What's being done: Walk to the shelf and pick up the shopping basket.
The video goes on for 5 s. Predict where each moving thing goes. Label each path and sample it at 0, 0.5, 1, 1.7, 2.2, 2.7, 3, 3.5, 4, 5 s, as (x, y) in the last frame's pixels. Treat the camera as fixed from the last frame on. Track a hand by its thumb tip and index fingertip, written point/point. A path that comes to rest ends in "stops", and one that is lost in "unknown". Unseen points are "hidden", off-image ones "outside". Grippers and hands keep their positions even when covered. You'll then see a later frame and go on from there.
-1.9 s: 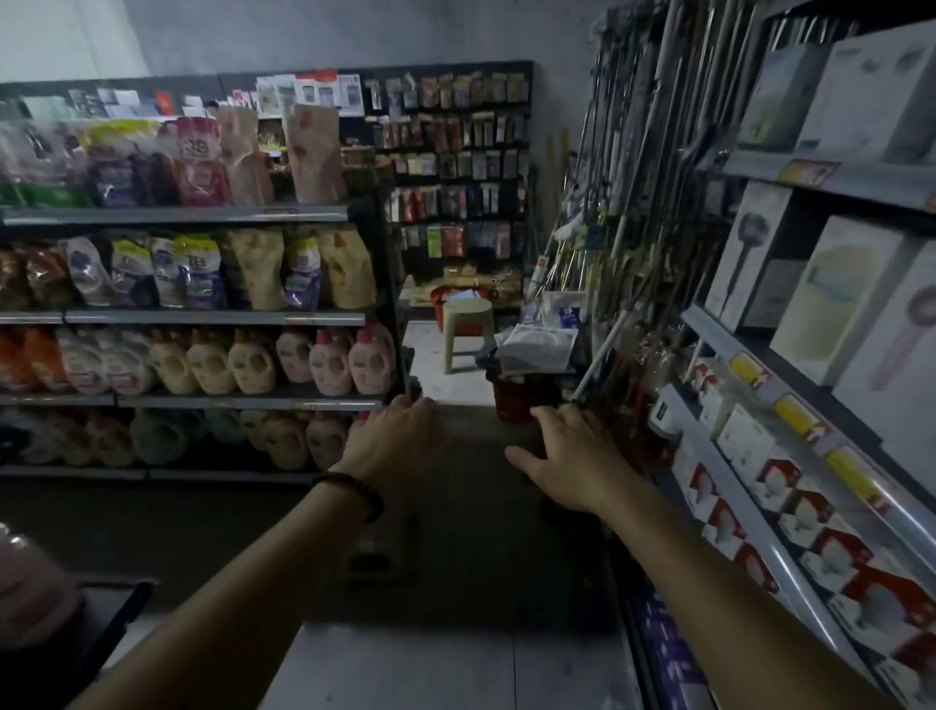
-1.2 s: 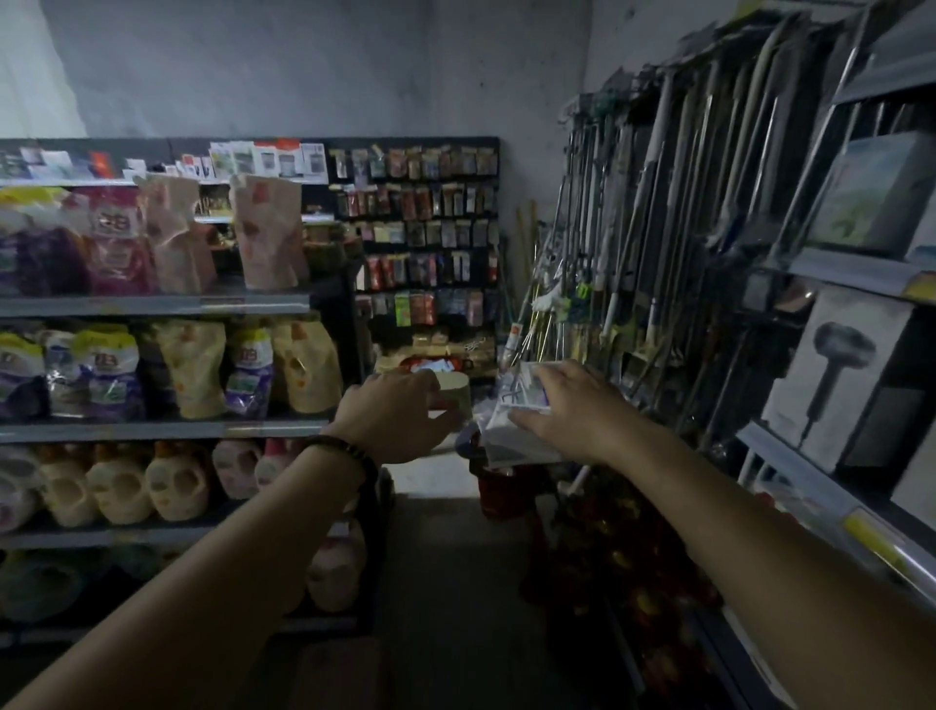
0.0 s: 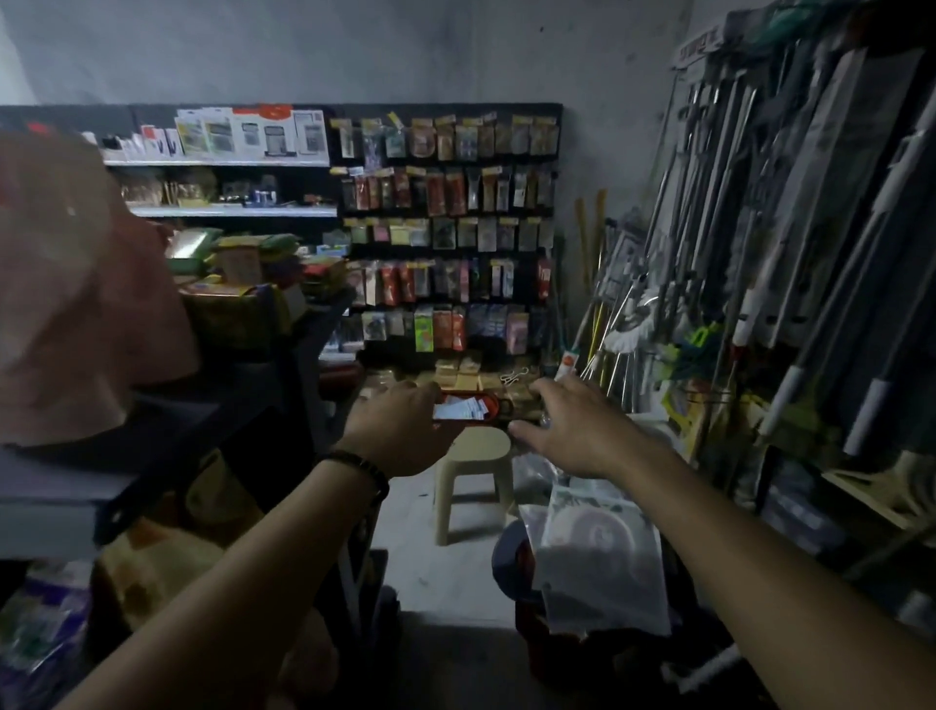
left hand: (464, 420)/(441, 398) (471, 330)/(454, 319) (447, 306)/(434, 301) (427, 286)/(416, 290) (417, 280)/(410, 279) (406, 284)/(401, 286) (397, 280)/(393, 282) (409, 287)/(406, 287) (418, 292)/(415, 291) (447, 372)/(445, 368)
right hand: (508, 422)/(532, 380) (500, 327)/(511, 309) (462, 303)/(472, 292) (431, 289)/(437, 283) (433, 279)/(437, 274) (416, 289)/(425, 289) (407, 286)/(416, 282) (418, 293)/(427, 288) (423, 298)/(430, 294) (463, 375)/(466, 372)

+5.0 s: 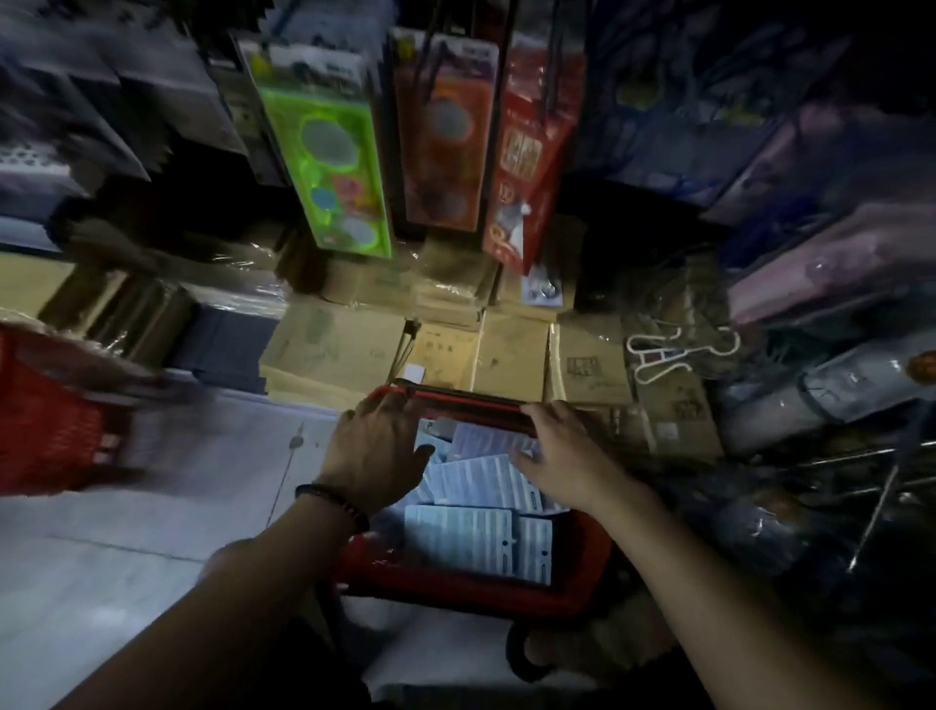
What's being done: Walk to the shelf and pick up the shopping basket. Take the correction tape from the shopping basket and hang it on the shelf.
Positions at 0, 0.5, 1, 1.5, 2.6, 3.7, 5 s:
blue correction tape pack: hidden (488, 484) (488, 484) (471, 484) (478, 458) hidden hidden
left hand: (437, 447)/(431, 402) (461, 615)/(452, 553) (464, 560)/(466, 532) (451, 559)/(446, 516) (498, 519)/(491, 477) unknown
right hand: (508, 448)/(523, 404) (538, 601)/(556, 549) (497, 565)/(516, 511) (489, 547)/(500, 531) (487, 554)/(499, 470) unknown

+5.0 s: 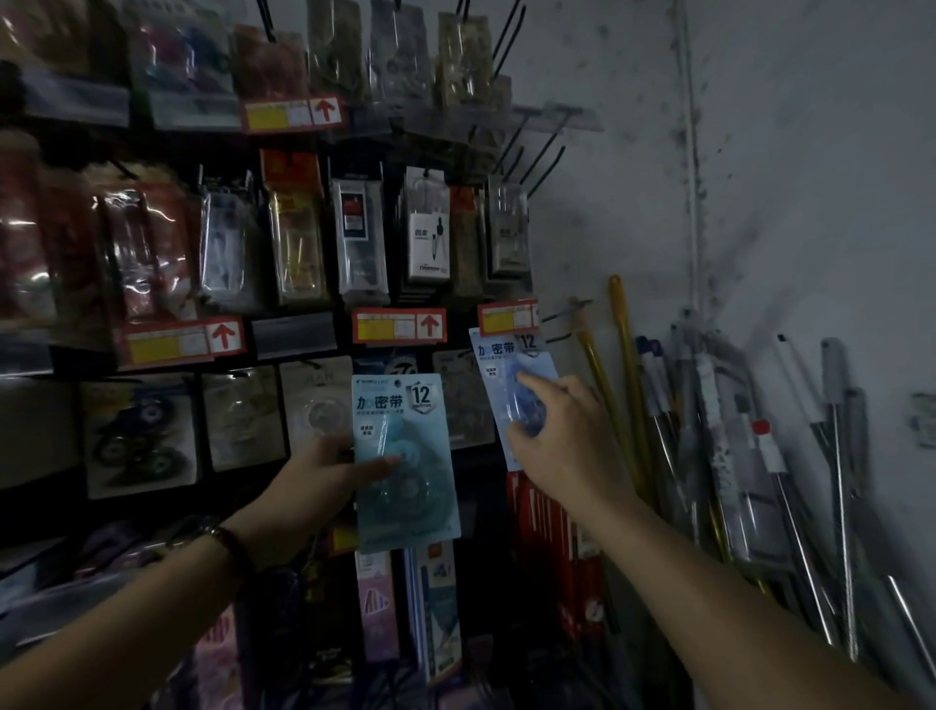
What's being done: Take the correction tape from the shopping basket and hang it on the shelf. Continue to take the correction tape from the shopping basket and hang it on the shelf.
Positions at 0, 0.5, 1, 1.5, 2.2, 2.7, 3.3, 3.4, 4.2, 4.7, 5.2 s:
teal correction tape pack: (405, 461) (395, 468) (409, 466) (482, 426) (503, 397) (502, 398) (483, 408) stops
blue correction tape pack: (518, 395) (509, 397) (493, 389) (488, 348) (488, 348) (488, 348) hidden hidden hidden hidden hidden
left hand: (395, 459)/(399, 448) (385, 465)/(391, 456) (405, 462)/(403, 450) (453, 453)/(437, 439) (421, 553)/(414, 524) (434, 531)/(429, 512) outside outside unknown
right hand: (514, 417)/(526, 365) (510, 416)/(519, 369) (494, 418)/(499, 398) (474, 471)/(499, 396) (499, 425)/(516, 367) (503, 428)/(508, 375) outside/(359, 696) outside outside outside outside

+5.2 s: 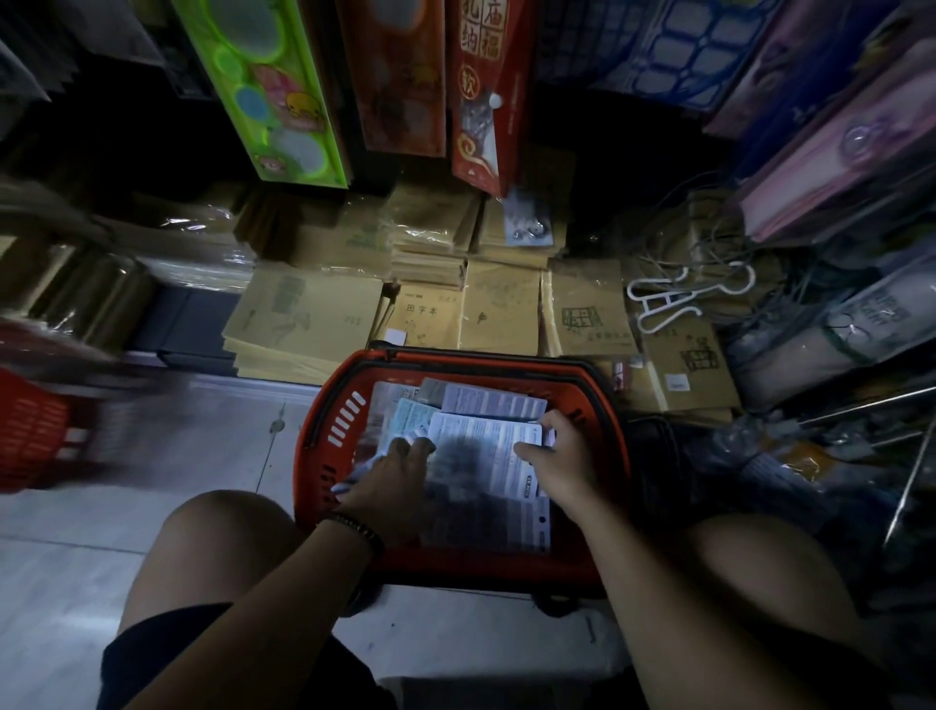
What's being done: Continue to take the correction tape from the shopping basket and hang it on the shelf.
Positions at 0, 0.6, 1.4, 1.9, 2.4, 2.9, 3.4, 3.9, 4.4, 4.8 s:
left hand: (442, 501)/(432, 450) (478, 453)/(485, 401) unknown
right hand: (517, 445)/(533, 429) (540, 366)/(534, 372) unknown

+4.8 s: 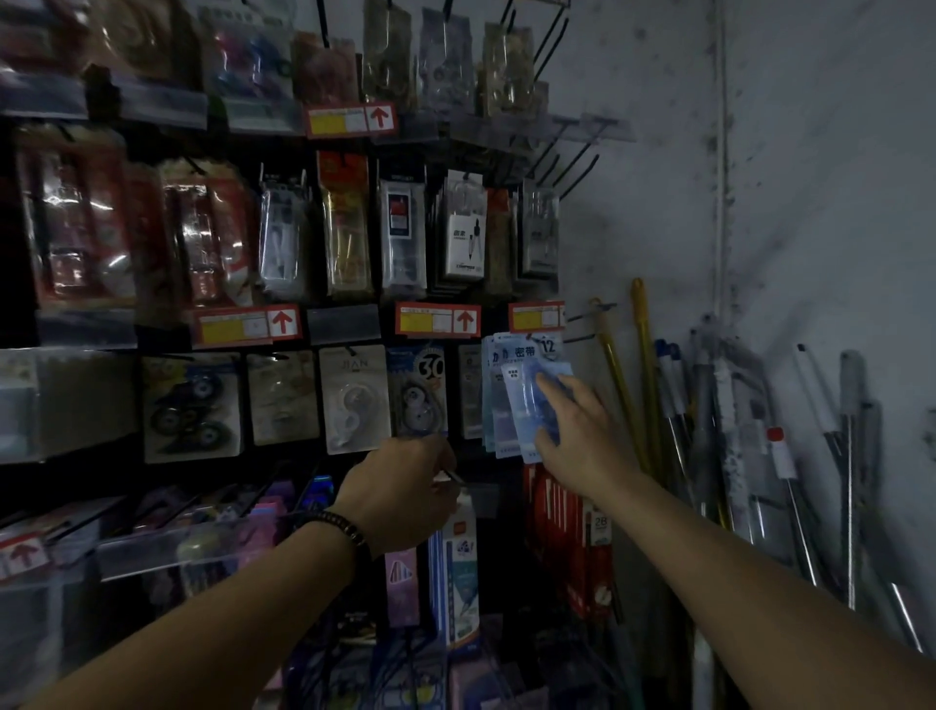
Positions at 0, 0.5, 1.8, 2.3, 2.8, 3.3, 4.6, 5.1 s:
blue correction tape pack: (538, 397) (515, 396) hidden hidden hidden hidden (500, 403) (500, 403)
blue correction tape pack: hidden hidden outside outside outside outside outside (296, 649)
left hand: (458, 478)/(455, 458) (431, 521)/(432, 508) outside outside outside outside outside outside/(254, 692)
right hand: (539, 426)/(542, 369) (524, 454)/(529, 397) outside outside outside outside outside outside/(316, 606)

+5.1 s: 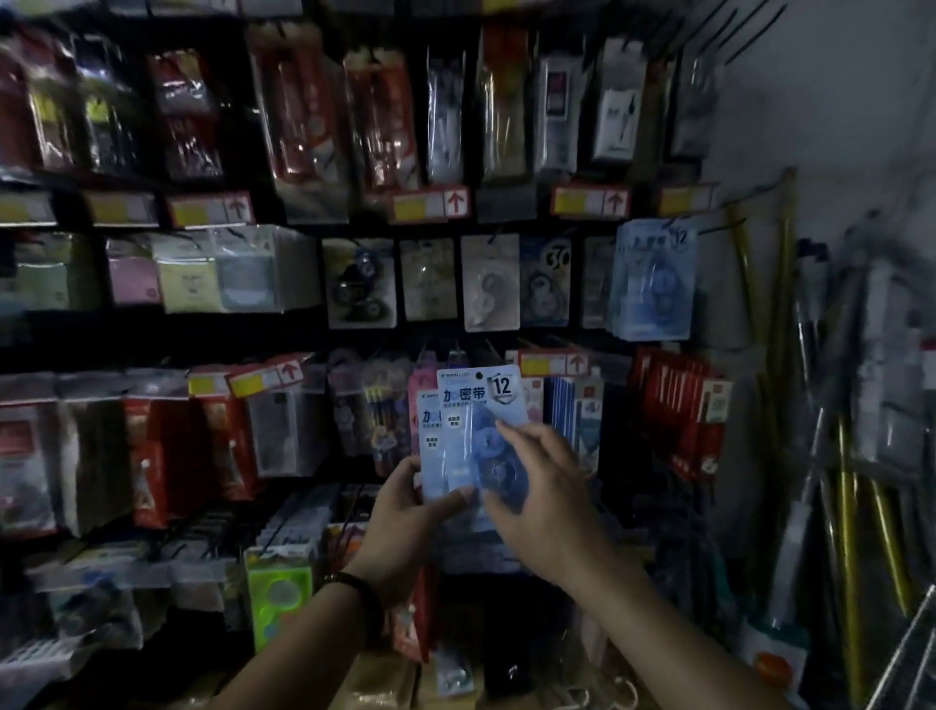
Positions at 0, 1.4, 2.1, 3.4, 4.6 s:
blue correction tape pack: (487, 444) (674, 283) (658, 282) (632, 281) hidden
blue correction tape pack: (443, 480) (575, 302) (586, 304) (681, 276) (662, 287)
left hand: (471, 497)/(452, 471) (571, 322)/(562, 310) (583, 321)/(572, 310) (597, 354)/(597, 345) (520, 516)/(515, 506)
right hand: (479, 485)/(501, 418) (655, 310)/(680, 263) (653, 317)/(670, 276) (665, 298)/(694, 249) (611, 416)/(625, 385)

